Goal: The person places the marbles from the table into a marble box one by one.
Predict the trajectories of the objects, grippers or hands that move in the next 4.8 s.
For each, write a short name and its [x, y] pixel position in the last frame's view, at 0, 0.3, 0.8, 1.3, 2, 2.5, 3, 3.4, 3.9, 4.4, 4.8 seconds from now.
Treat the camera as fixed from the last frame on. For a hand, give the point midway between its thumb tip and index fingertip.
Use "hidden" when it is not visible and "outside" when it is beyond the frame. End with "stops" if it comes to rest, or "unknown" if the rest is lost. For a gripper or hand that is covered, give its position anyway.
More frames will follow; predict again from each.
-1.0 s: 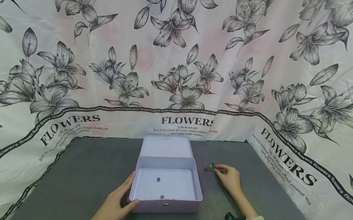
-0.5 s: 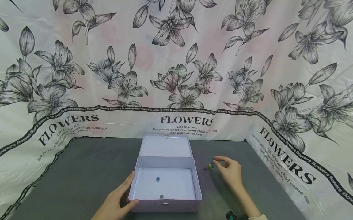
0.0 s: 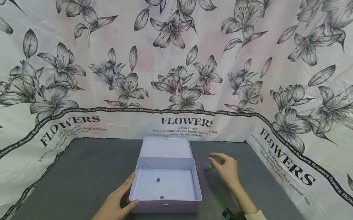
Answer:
blue glass marble: [209, 157] [202, 154] [191, 154] [181, 155] [171, 157] [165, 164] [165, 175] [166, 179] [158, 193] stops
right hand: [211, 156] [205, 154] [194, 153] [184, 154] [174, 157] [170, 164] [168, 174] [170, 178] [171, 177] [171, 168] [177, 163]

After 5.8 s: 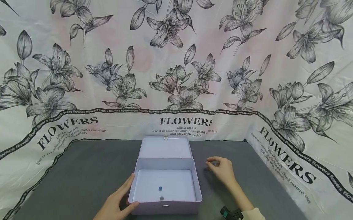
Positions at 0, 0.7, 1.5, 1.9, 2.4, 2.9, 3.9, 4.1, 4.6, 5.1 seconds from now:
green glass marble: hidden [210, 167] [210, 167] [210, 167] [209, 166] [206, 161] [194, 154] [190, 153] [181, 153] [173, 154]
right hand: [209, 161] [213, 167] [212, 168] [212, 167] [212, 165] [209, 161] [198, 153] [194, 152] [185, 153] [177, 154]

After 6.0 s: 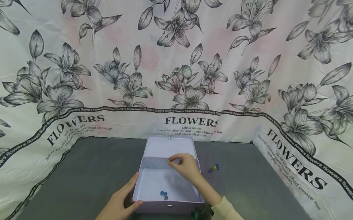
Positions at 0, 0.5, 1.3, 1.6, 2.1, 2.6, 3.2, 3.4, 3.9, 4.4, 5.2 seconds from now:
green glass marble: [168, 161] [168, 170] [161, 198] stops
right hand: [171, 161] [172, 170] [173, 173] [174, 167] [195, 159] [213, 156] [218, 166] [217, 168] [216, 169] [214, 170] [212, 167]

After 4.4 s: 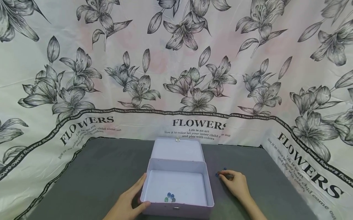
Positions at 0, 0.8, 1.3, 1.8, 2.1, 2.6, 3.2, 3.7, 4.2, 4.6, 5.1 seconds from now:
red glass marble: [220, 174] [218, 172] [217, 171] [217, 169] [217, 164] [211, 159] [198, 158] [184, 155] [175, 157] [173, 162] [173, 175]
right hand: [221, 173] [220, 171] [220, 169] [220, 167] [220, 162] [214, 157] [201, 156] [188, 155] [180, 155] [178, 161] [177, 171]

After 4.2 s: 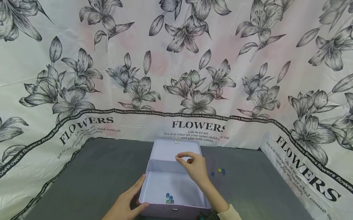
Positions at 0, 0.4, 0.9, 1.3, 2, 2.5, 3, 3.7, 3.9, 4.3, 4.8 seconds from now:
red glass marble: [176, 157] [175, 162] [173, 173] [175, 183] [165, 201] stops
right hand: [179, 157] [177, 162] [176, 173] [178, 182] [183, 168] [218, 159] [228, 170] [226, 172] [226, 171] [227, 171] [227, 168]

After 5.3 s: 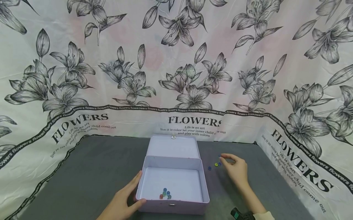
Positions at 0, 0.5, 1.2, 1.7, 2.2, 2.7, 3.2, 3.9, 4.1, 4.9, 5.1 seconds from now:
blue glass marble: [220, 158] [212, 152] [189, 153] [176, 152] [172, 155] [171, 171] [172, 179] [164, 178] stops
right hand: [222, 156] [215, 151] [192, 154] [180, 152] [176, 156] [174, 170] [176, 176] [179, 160] [189, 156] [222, 158] [224, 159]

